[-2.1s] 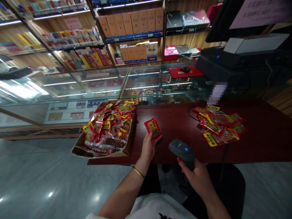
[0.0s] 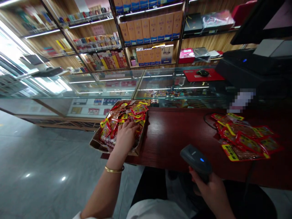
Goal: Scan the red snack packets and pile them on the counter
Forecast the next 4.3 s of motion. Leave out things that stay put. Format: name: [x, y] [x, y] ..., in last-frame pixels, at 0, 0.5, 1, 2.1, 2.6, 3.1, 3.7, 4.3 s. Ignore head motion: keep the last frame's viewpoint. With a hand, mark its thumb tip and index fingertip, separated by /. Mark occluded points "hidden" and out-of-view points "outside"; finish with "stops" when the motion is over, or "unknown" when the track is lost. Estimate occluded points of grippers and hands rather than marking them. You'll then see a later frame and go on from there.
gray handheld barcode scanner: [197, 161] [199, 160] [201, 160] [201, 162] [201, 163] [202, 162] [224, 171] [195, 159]
long yellow-ended snack packet: hidden [131, 127] [140, 130] [174, 134] [171, 132] [171, 131] [242, 129] [242, 129]
left hand: [134, 131]/[139, 128] [122, 126]/[126, 123] [124, 132]/[129, 129] [167, 134]/[167, 131] [165, 134]/[164, 130] [165, 134]/[165, 130] [216, 123]/[213, 120] [137, 135]/[138, 130]
right hand: [191, 169]/[191, 170] [193, 168]/[193, 171] [195, 168]/[194, 170] [196, 169]/[195, 169] [196, 171]/[197, 173] [198, 170]/[198, 170] [218, 177]/[214, 179] [190, 167]/[190, 166]

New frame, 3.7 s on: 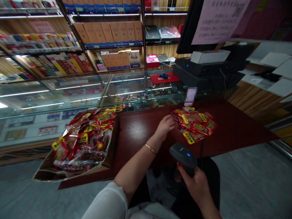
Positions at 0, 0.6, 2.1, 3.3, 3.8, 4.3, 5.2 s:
gray handheld barcode scanner: [184, 157] [164, 154] [165, 170] [190, 164] [165, 162] [168, 162] [172, 159]
clear-wrapped dark red snack packet: hidden hidden [147, 137] [193, 120] stops
clear-wrapped dark red snack packet: hidden hidden hidden hidden [89, 164] [95, 155] [144, 144]
left hand: [175, 119]/[173, 116] [104, 148]/[106, 142] [144, 143]/[147, 137] [183, 117]/[185, 114] [89, 159]/[93, 151] [95, 153]/[94, 149] [146, 142]/[148, 137]
right hand: [179, 164]/[179, 167] [159, 163]/[161, 162] [165, 180]/[162, 173] [185, 172]/[184, 170] [163, 173]/[164, 171] [165, 172]/[163, 168] [168, 168]/[169, 167]

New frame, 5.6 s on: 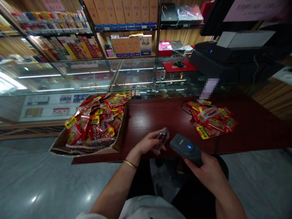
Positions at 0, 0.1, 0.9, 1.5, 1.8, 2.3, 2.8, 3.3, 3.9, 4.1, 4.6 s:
gray handheld barcode scanner: [186, 148] [190, 149] [202, 154] [213, 155] [190, 149] [182, 152] [183, 153] [192, 153] [182, 148] [181, 148] [180, 151]
clear-wrapped dark red snack packet: [161, 141] [161, 142] [164, 141] [214, 117] stops
clear-wrapped dark red snack packet: hidden hidden hidden hidden hidden hidden hidden [149, 127] [152, 135] stops
right hand: [187, 157]/[185, 150] [190, 158]/[188, 152] [201, 164]/[198, 163] [209, 163]/[206, 165] [187, 160]/[188, 161] [180, 164]/[178, 161] [180, 164]/[180, 162] [187, 163]/[186, 161] [180, 157]/[179, 154] [179, 157]/[178, 154] [179, 161]/[177, 159]

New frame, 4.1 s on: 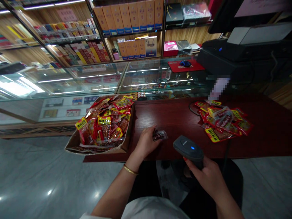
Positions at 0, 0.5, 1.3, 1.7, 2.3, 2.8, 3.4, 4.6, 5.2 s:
gray handheld barcode scanner: [188, 150] [187, 153] [185, 153] [188, 153] [201, 155] [223, 156] [193, 148] [193, 146] [195, 146]
clear-wrapped dark red snack packet: [159, 135] [159, 136] [158, 139] [157, 139] [177, 133] [224, 103] [230, 118] stops
long yellow-ended snack packet: hidden hidden hidden hidden hidden hidden [100, 128] [117, 116] [159, 125]
left hand: [159, 139]/[158, 127] [159, 139]/[161, 134] [158, 142]/[164, 136] [158, 141]/[163, 135] [178, 132]/[178, 125] [223, 103]/[226, 101] [109, 129]/[110, 126] [116, 117]/[120, 114] [159, 132]/[160, 124]
right hand: [187, 159]/[186, 155] [187, 163]/[184, 160] [185, 161]/[182, 158] [187, 163]/[184, 159] [199, 164]/[194, 160] [218, 162]/[214, 162] [191, 157]/[190, 156] [190, 156]/[189, 154] [193, 156]/[190, 154]

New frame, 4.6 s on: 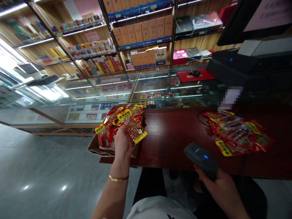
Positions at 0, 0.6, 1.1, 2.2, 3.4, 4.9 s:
gray handheld barcode scanner: [201, 158] [204, 158] [203, 159] [197, 167] [195, 159] [199, 162]
long yellow-ended snack packet: [132, 126] [166, 135] [159, 135] [165, 137] [262, 122] [262, 122]
long yellow-ended snack packet: [103, 133] [103, 133] [103, 133] [103, 133] [101, 133] [150, 138]
left hand: [130, 125]/[133, 122] [167, 141]/[168, 133] [161, 134]/[166, 134] [170, 138]/[171, 134] [114, 136]/[109, 130] [148, 127]/[157, 133]
right hand: [198, 168]/[197, 166] [201, 168]/[199, 166] [200, 169]/[198, 168] [201, 177]/[195, 167] [193, 169]/[193, 166] [197, 171]/[196, 166]

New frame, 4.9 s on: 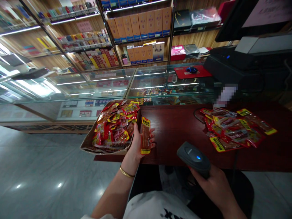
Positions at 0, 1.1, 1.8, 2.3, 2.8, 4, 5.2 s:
gray handheld barcode scanner: [194, 158] [189, 166] [228, 174] [193, 158] [193, 160] [194, 159] [192, 158]
long yellow-ended snack packet: [146, 136] [160, 139] [264, 137] stops
small red snack packet: hidden hidden [106, 129] [101, 133] [101, 127] [160, 143] [161, 135]
left hand: [144, 124]/[153, 130] [161, 136]/[164, 134] unknown
right hand: [192, 167]/[191, 162] [194, 176]/[186, 164] [219, 181]/[215, 176] [189, 168]/[190, 167] [189, 169]/[191, 169] [193, 168]/[191, 163] [191, 167]/[189, 161]

